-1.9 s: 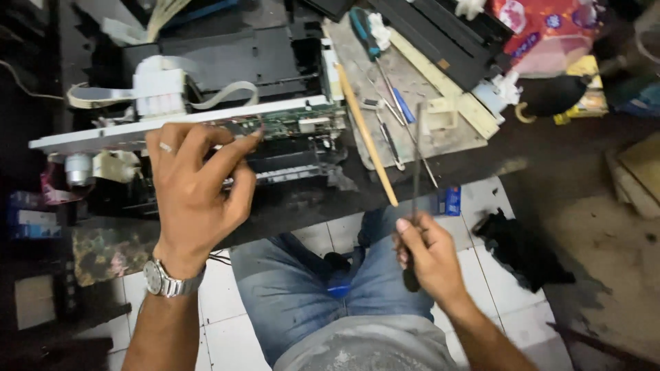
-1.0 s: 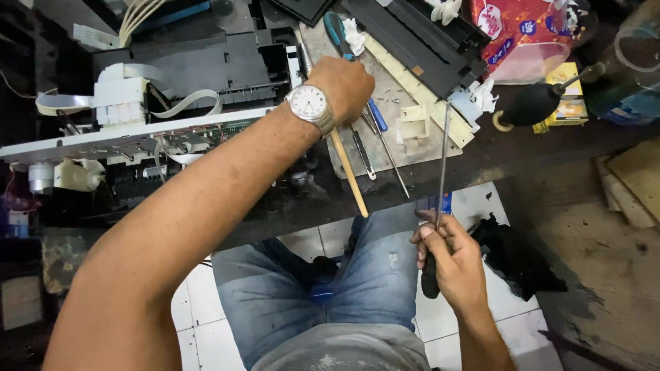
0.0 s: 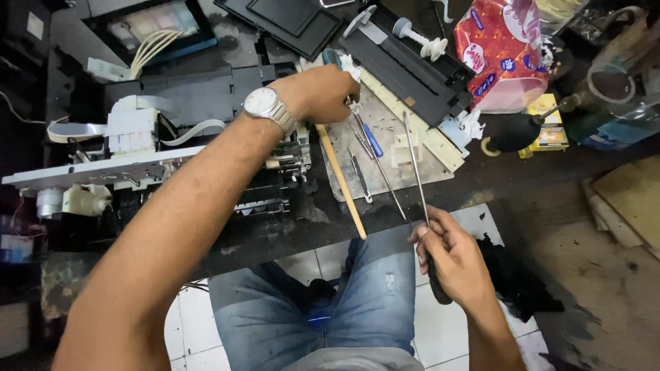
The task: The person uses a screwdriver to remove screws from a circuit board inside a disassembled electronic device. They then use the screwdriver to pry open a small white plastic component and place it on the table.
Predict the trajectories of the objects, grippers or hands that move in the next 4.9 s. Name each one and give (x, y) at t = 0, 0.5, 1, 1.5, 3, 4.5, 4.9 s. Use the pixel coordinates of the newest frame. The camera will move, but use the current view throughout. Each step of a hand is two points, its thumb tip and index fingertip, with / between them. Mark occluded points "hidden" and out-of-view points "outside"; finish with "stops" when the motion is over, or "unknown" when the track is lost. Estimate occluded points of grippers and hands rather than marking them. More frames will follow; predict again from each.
long black-handled screwdriver: (425, 211) (440, 216) (443, 221) (446, 223) (359, 267) (376, 225) (369, 275)
small white plastic component: (354, 105) (372, 105) (387, 105) hidden (304, 292) (320, 250) (309, 248)
left hand: (338, 104)/(349, 101) (377, 99)/(357, 114) (373, 106)/(391, 98) (376, 100)/(376, 106) (324, 291)/(326, 283) (347, 250)/(347, 235) (328, 247)/(330, 242)
right hand: (422, 229)/(413, 214) (432, 238)/(428, 219) (435, 243)/(430, 224) (438, 245)/(435, 224) (342, 285)/(342, 294) (358, 245)/(355, 252) (366, 302)/(348, 289)

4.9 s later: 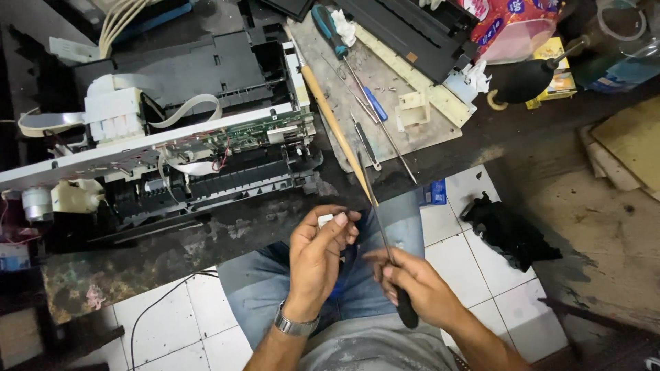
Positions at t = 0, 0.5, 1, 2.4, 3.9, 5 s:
long black-handled screwdriver: (385, 242) (397, 275) (403, 282) (404, 275) (385, 253) (364, 245)
small white plastic component: (326, 221) (330, 221) (317, 235) (299, 243) (250, 155) (287, 131)
left hand: (343, 218)/(344, 213) (348, 222)/(348, 209) (335, 237)/(337, 233) (324, 245)/(326, 241) (248, 174)/(248, 143) (284, 138)/(288, 119)
right hand: (385, 269)/(364, 258) (407, 295)/(396, 306) (415, 299)/(389, 285) (412, 290)/(398, 263) (395, 273)/(380, 240) (372, 263)/(356, 235)

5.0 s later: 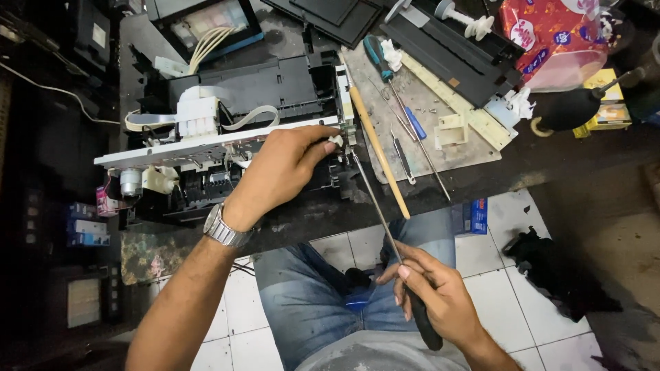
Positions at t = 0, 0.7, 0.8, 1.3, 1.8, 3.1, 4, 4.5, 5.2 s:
long black-handled screwdriver: (396, 253) (389, 252) (389, 251) (385, 252) (379, 248) (379, 244) (376, 242) (383, 242) (375, 238)
small white plastic component: (336, 140) (344, 144) (346, 145) (350, 149) (350, 143) stops
left hand: (333, 145)/(337, 131) (344, 150)/(346, 129) (346, 154)/(348, 129) (350, 161)/(343, 152) (338, 155)/(344, 143) (328, 133)/(313, 144) (339, 159)/(330, 126) (344, 132)/(344, 130) (342, 148)/(336, 130)
right hand: (402, 270)/(389, 242) (391, 263)/(379, 239) (390, 260)/(378, 236) (386, 259)/(375, 236) (377, 250)/(368, 228) (379, 241)/(368, 231) (366, 232)/(373, 233) (379, 226)/(375, 231) (368, 220)/(371, 227)

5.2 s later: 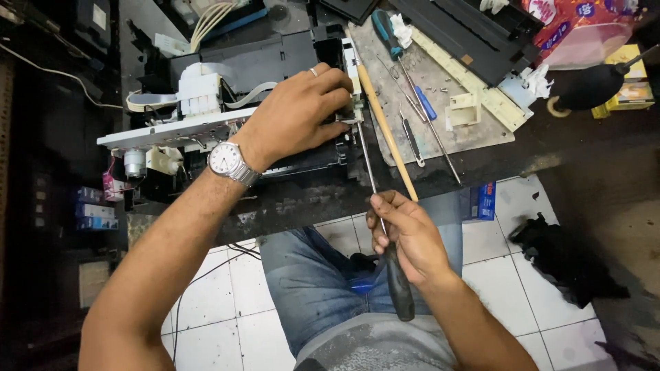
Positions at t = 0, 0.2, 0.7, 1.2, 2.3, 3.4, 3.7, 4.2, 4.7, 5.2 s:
long black-handled screwdriver: (381, 220) (380, 218) (381, 220) (381, 218) (459, 156) (508, 259) (508, 262) (497, 249) (411, 282) (407, 287)
left hand: (348, 126)/(341, 106) (349, 125)/(338, 109) (345, 127)/(338, 114) (342, 126)/(337, 114) (305, 230)/(302, 224) (413, 89)/(429, 87) (423, 79)/(433, 77) (481, 143)/(484, 134) (348, 245)/(348, 245) (350, 240)/(354, 240)
right hand: (374, 200)/(376, 208) (378, 196)/(378, 210) (379, 184)/(369, 196) (377, 180)/(365, 188) (449, 131)/(442, 117) (498, 231)/(486, 211) (500, 234)/(489, 217) (499, 240)/(492, 220) (408, 288)/(399, 278) (402, 289)/(389, 275)

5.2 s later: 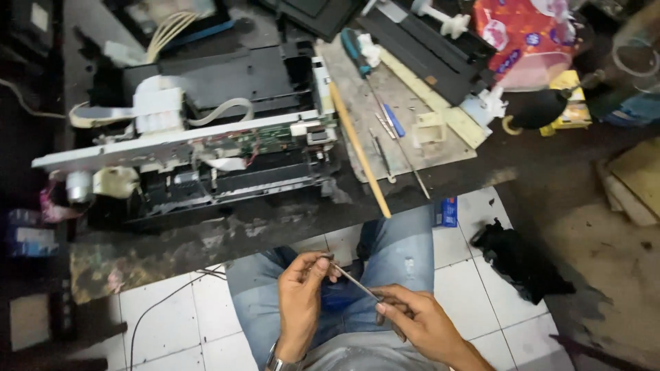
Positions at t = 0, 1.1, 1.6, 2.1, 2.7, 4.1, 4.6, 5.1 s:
long black-handled screwdriver: (384, 304) (372, 264) (359, 239) (357, 236) (360, 233) (343, 237) (328, 243) (330, 250)
left hand: (326, 259)/(329, 258) (290, 240)/(287, 232) (301, 143)/(315, 86) (300, 138)/(307, 99) (297, 146)/(307, 110) (300, 142)/(307, 110) (300, 143)/(307, 107) (339, 285)/(343, 292)
right hand: (379, 307)/(366, 293) (365, 258)/(356, 240) (351, 226)/(343, 208) (346, 215)/(338, 198) (346, 211)/(338, 196) (327, 204)/(329, 205) (325, 198)/(318, 207) (326, 199)/(323, 217)

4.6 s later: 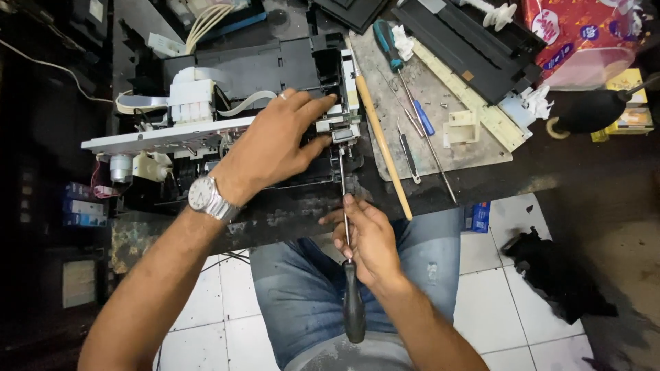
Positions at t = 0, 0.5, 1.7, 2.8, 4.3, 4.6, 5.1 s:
long black-handled screwdriver: (348, 242) (349, 249) (351, 256) (350, 248) (350, 255) (351, 258) (351, 262)
left hand: (326, 141)/(335, 104) (355, 286)/(359, 293) (323, 133)/(319, 111) (323, 129)/(325, 102) (276, 148)/(265, 113) (290, 262)/(296, 255) (278, 120)/(290, 79)
right hand: (347, 197)/(340, 206) (349, 198)/(344, 216) (349, 233)/(341, 242) (349, 216)/(347, 218) (349, 213)/(349, 233) (366, 215)/(337, 222) (342, 271)/(347, 256)

